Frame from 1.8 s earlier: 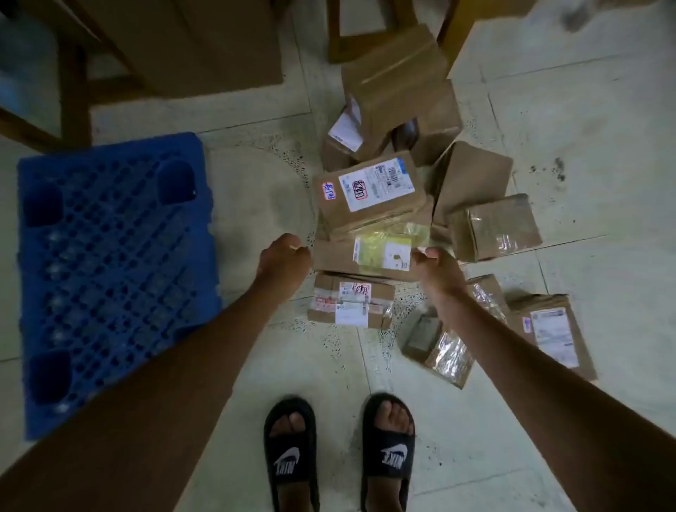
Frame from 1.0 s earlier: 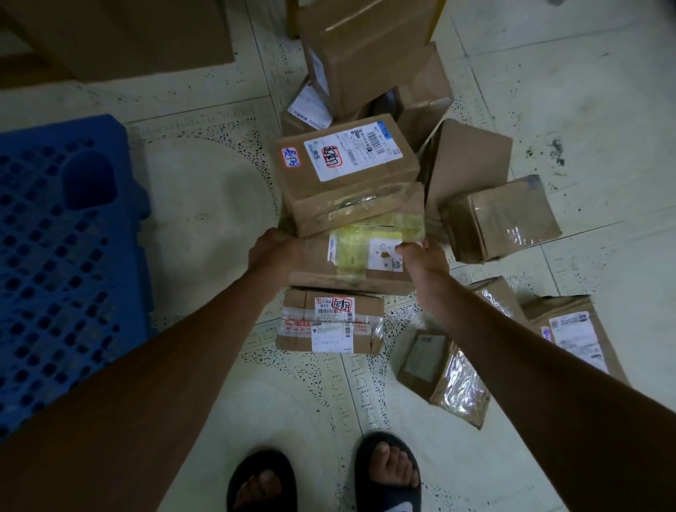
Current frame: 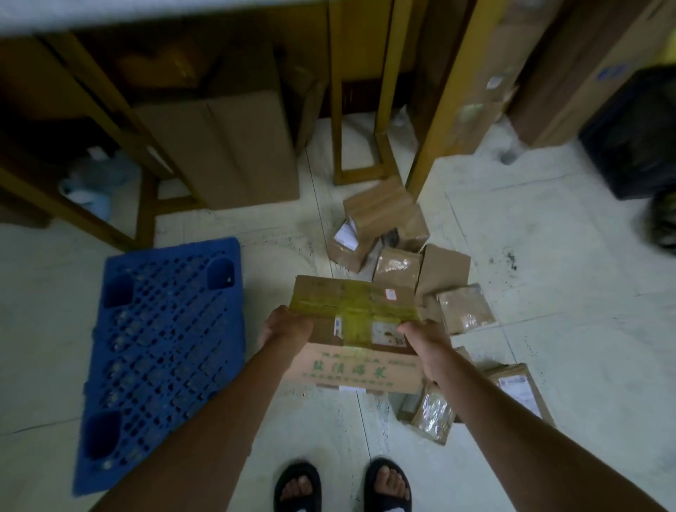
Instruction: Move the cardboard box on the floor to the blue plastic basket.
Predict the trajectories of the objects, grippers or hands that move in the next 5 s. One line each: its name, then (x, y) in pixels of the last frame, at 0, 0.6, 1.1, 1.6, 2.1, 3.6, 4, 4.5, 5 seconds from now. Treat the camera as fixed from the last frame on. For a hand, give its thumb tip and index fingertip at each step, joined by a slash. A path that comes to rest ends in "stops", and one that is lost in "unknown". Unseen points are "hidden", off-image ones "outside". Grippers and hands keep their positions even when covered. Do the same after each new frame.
large cardboard box with yellow tape: (355, 333) outside hidden outside outside (162, 416) (152, 422) (152, 433) (152, 433)

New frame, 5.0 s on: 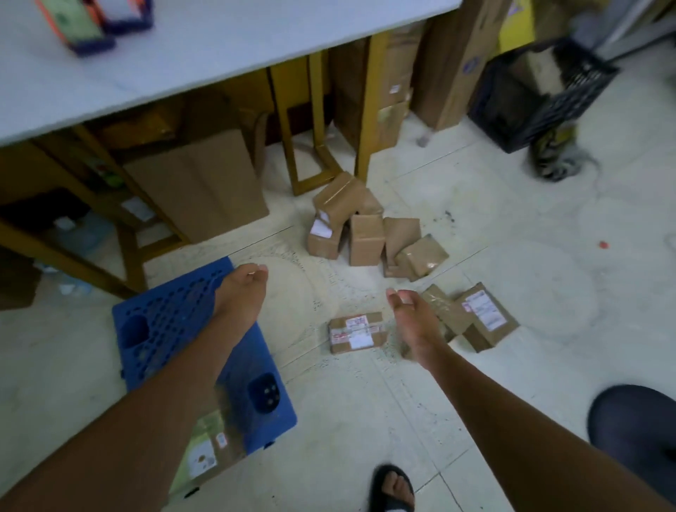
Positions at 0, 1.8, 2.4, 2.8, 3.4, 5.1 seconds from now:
narrow cardboard box with red-and-white tape: (357, 333) (353, 324) (299, 222) (267, 242) (250, 386) (261, 407)
left hand: (260, 266)/(260, 264) (340, 321)/(334, 326) (262, 230)/(265, 227) (232, 255)/(232, 266) (245, 417)/(246, 421) (277, 291)/(280, 299)
right hand: (388, 287)/(393, 294) (370, 317)/(374, 319) (327, 210)/(328, 209) (292, 222)/(296, 216) (245, 364)/(245, 346) (329, 252)/(335, 249)

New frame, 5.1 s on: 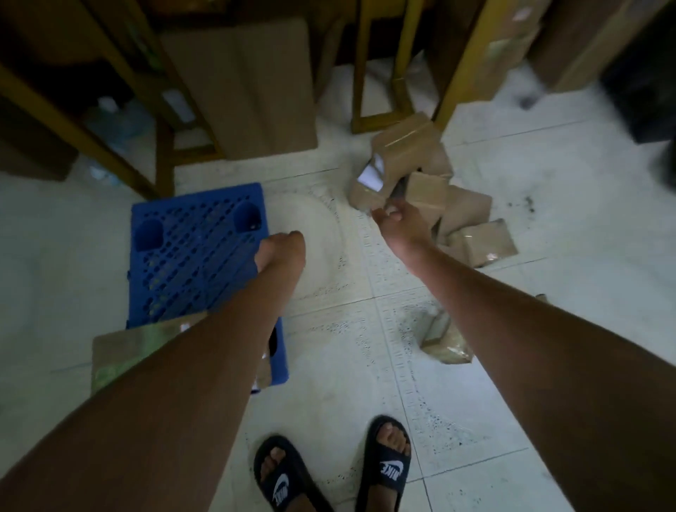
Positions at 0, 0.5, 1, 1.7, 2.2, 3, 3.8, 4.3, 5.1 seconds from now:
small cardboard box with shiny tape and white label: (447, 340) (447, 340) (447, 340) (468, 310) (401, 172) (11, 220) (131, 302) (129, 304) (99, 303)
left hand: (296, 237)/(300, 247) (435, 274)/(424, 287) (451, 313)/(438, 314) (452, 309)/(462, 306) (388, 156)/(350, 148) (4, 219)/(8, 220) (113, 303)/(107, 298) (114, 302)/(104, 301) (166, 161)/(173, 187)
right hand: (375, 205)/(383, 204) (513, 283)/(517, 285) (485, 331)/(491, 334) (474, 307)/(473, 308) (427, 170)/(424, 169) (35, 165)/(73, 205) (162, 282)/(174, 289) (162, 283)/(177, 295) (286, 193)/(302, 214)

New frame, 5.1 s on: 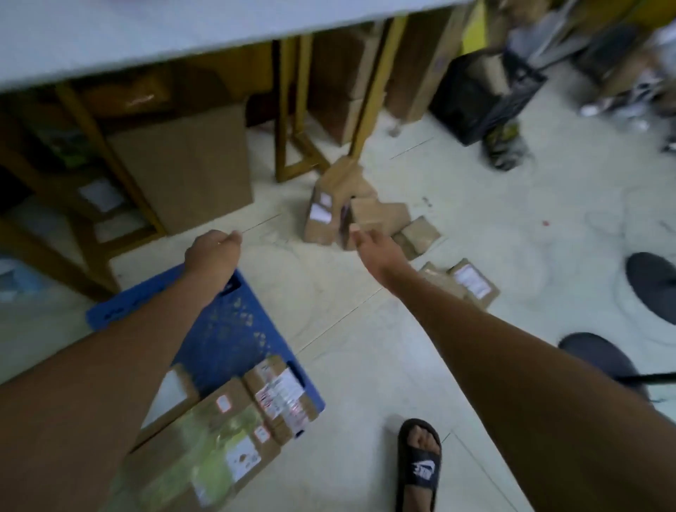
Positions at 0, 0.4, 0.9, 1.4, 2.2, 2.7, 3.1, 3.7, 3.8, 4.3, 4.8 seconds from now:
cardboard box with blue-cornered white label: (441, 281) (441, 281) (441, 281) (443, 279) (441, 148) outside (220, 289) (229, 351) stops
left hand: (239, 234)/(240, 255) (435, 217)/(434, 223) (437, 263)/(427, 261) (428, 277)/(430, 273) (411, 114)/(391, 113) outside (169, 288)/(163, 290) (201, 357)/(196, 368) (201, 359)/(194, 369) (205, 355)/(196, 360) (368, 210)/(368, 217)
right hand: (352, 228)/(353, 241) (502, 229)/(493, 242) (475, 282)/(470, 288) (459, 289)/(459, 287) (497, 117)/(474, 138) outside (253, 258)/(255, 262) (245, 331)/(248, 328) (244, 333)/(246, 330) (267, 321)/(280, 312) (422, 211)/(423, 214)

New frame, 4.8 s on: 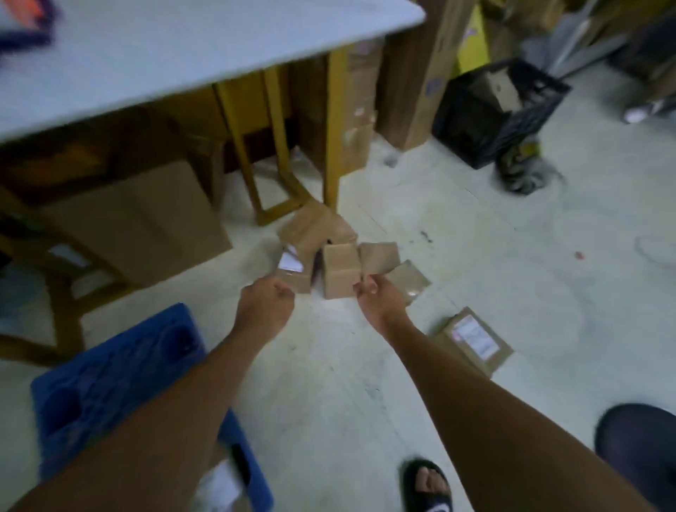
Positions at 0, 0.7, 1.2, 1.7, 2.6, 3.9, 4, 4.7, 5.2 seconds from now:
cardboard box with white label and red-blue sticker: (474, 341) (474, 341) (470, 333) (433, 254) outside outside outside hidden hidden
left hand: (281, 287)/(285, 294) (463, 323)/(448, 313) (457, 322)/(451, 322) (411, 242)/(407, 250) outside outside outside (262, 286)/(256, 286) (373, 288)/(366, 290)
right hand: (356, 283)/(366, 282) (506, 355)/(515, 364) (497, 344)/(502, 340) (474, 251)/(474, 246) outside/(65, 463) outside outside (349, 289)/(364, 284) (415, 279)/(429, 275)

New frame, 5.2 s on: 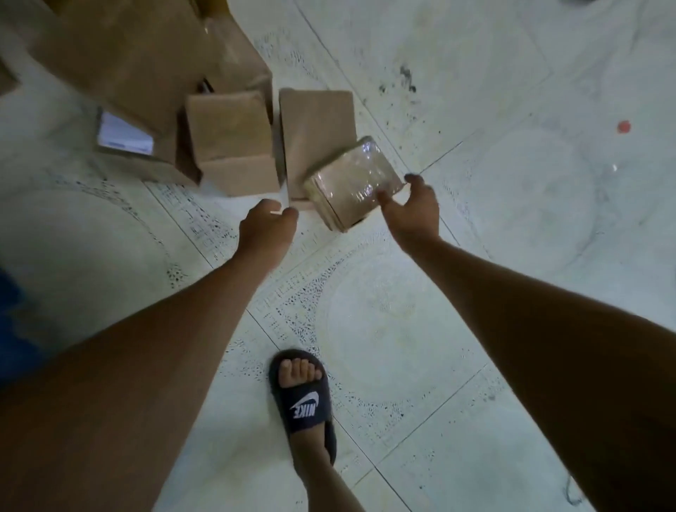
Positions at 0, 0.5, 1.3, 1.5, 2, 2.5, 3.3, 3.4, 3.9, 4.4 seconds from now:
small taped cardboard box with torn label: (354, 184) (343, 181) hidden hidden outside outside outside outside outside outside
left hand: (292, 206)/(282, 203) (321, 196)/(330, 184) unknown
right hand: (376, 188)/(404, 176) (363, 186)/(376, 187) unknown

